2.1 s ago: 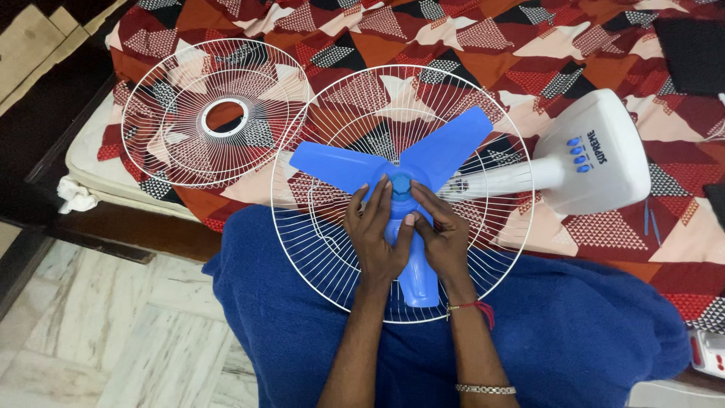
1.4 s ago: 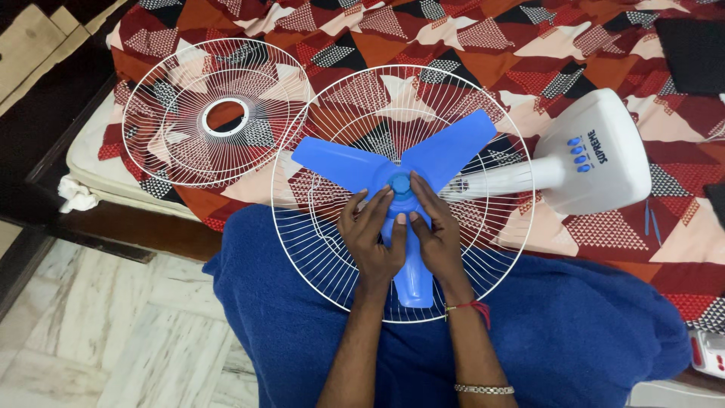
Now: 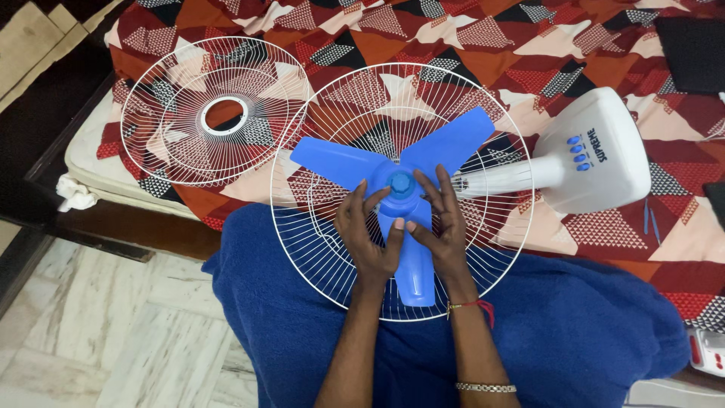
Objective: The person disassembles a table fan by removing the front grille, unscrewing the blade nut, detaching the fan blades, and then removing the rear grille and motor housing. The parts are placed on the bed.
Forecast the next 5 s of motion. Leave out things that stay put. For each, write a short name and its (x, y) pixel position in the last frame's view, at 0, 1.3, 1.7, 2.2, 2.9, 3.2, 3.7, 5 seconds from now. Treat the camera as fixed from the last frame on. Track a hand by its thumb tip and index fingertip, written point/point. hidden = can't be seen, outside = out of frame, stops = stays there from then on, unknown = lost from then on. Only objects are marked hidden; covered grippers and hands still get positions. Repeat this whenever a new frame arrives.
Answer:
small blue blade nut: (400, 181) (399, 181) (400, 181) (400, 183) (400, 182) (399, 181) (400, 180) (458, 183)
left hand: (406, 218)/(365, 180) (416, 220)/(369, 177) (410, 219)/(364, 176) (406, 217)/(360, 179) (406, 212)/(361, 171) (414, 213)/(363, 166) (407, 213)/(362, 171) (411, 202)/(395, 174)
right hand: (405, 227)/(440, 169) (411, 224)/(432, 171) (409, 228)/(430, 176) (407, 227)/(426, 174) (402, 225)/(424, 171) (411, 216)/(424, 176) (402, 221)/(433, 167) (450, 200)/(473, 176)

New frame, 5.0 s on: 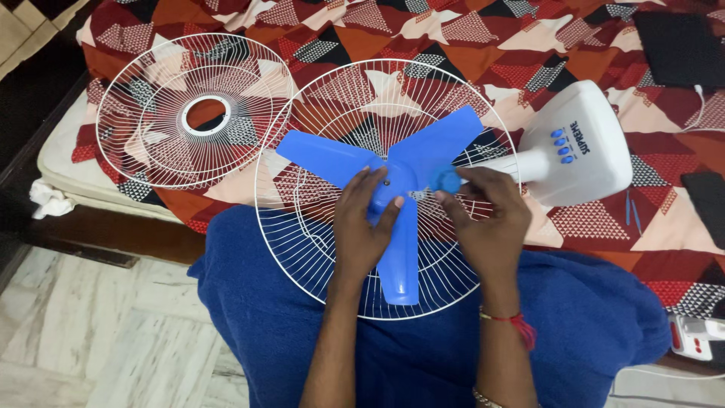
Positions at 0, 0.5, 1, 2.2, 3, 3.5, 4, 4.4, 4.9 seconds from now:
small blue blade nut: (445, 180) (553, 186) (482, 195) (185, 142) (216, 148) (212, 151) (206, 156) stops
left hand: (399, 200)/(383, 172) (399, 204)/(393, 182) (433, 224)/(408, 174) (206, 145)/(179, 134) (222, 150)/(212, 142) (237, 129)/(219, 109) (353, 198)/(327, 188) (379, 214)/(373, 200) (374, 208)/(376, 200)
right hand: (438, 197)/(461, 172) (546, 194)/(571, 182) (484, 204)/(496, 191) (410, 210)/(422, 186) (410, 213)/(420, 194) (411, 212)/(421, 193) (418, 207)/(426, 193) (410, 213)/(409, 204) (413, 208)/(411, 201)

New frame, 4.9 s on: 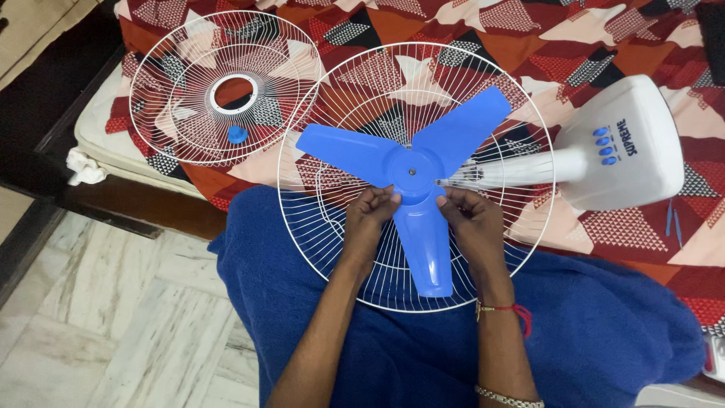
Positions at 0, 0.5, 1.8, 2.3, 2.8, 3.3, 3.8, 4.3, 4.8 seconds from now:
blue three-blade fan propeller: (412, 172) (413, 169) (263, 89) (215, 80) (224, 80) (236, 100) (234, 92) (229, 89) (229, 89)
left hand: (399, 198)/(401, 190) (394, 181)/(402, 182) (288, 154)/(255, 102) (239, 104)/(221, 82) (243, 90)/(230, 81) (266, 124)/(253, 116) (252, 103)/(233, 101) (351, 140)/(340, 129) (422, 188)/(404, 152)
right hand: (439, 201)/(437, 193) (439, 199)/(435, 188) (415, 204)/(430, 166) (407, 206)/(425, 169) (414, 206)/(431, 167) (411, 210)/(426, 169) (417, 202)/(433, 164) (422, 200)/(433, 178) (424, 211)/(435, 182)

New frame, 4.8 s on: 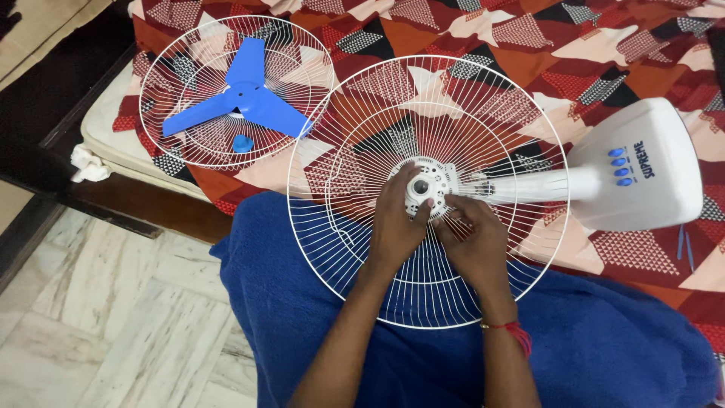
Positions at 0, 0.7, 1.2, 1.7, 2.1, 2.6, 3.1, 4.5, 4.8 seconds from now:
left hand: (433, 201)/(416, 164) (413, 209)/(391, 167) (407, 214)/(399, 167) (411, 213)/(402, 181) (414, 211)/(399, 192) (413, 210)/(392, 208) (410, 213)/(397, 170) (414, 217)/(410, 170) (414, 217)/(402, 185)
right hand: (435, 225)/(447, 196) (408, 201)/(430, 177) (411, 208)/(433, 174) (416, 207)/(438, 177) (417, 209)/(438, 181) (434, 206)/(429, 169) (434, 198)/(432, 177) (430, 219)/(471, 181) (424, 219)/(461, 178)

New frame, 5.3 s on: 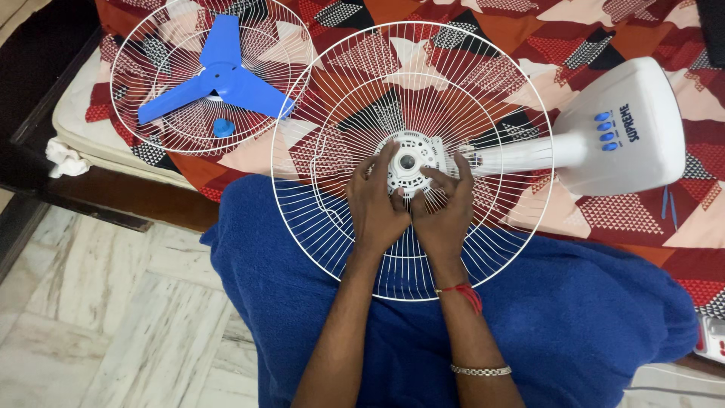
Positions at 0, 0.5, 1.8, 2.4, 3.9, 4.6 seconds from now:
right hand: (416, 196)/(458, 153) (413, 198)/(460, 154) (414, 195)/(448, 152) (418, 195)/(454, 153) (416, 199)/(429, 158) (420, 198)/(430, 159)

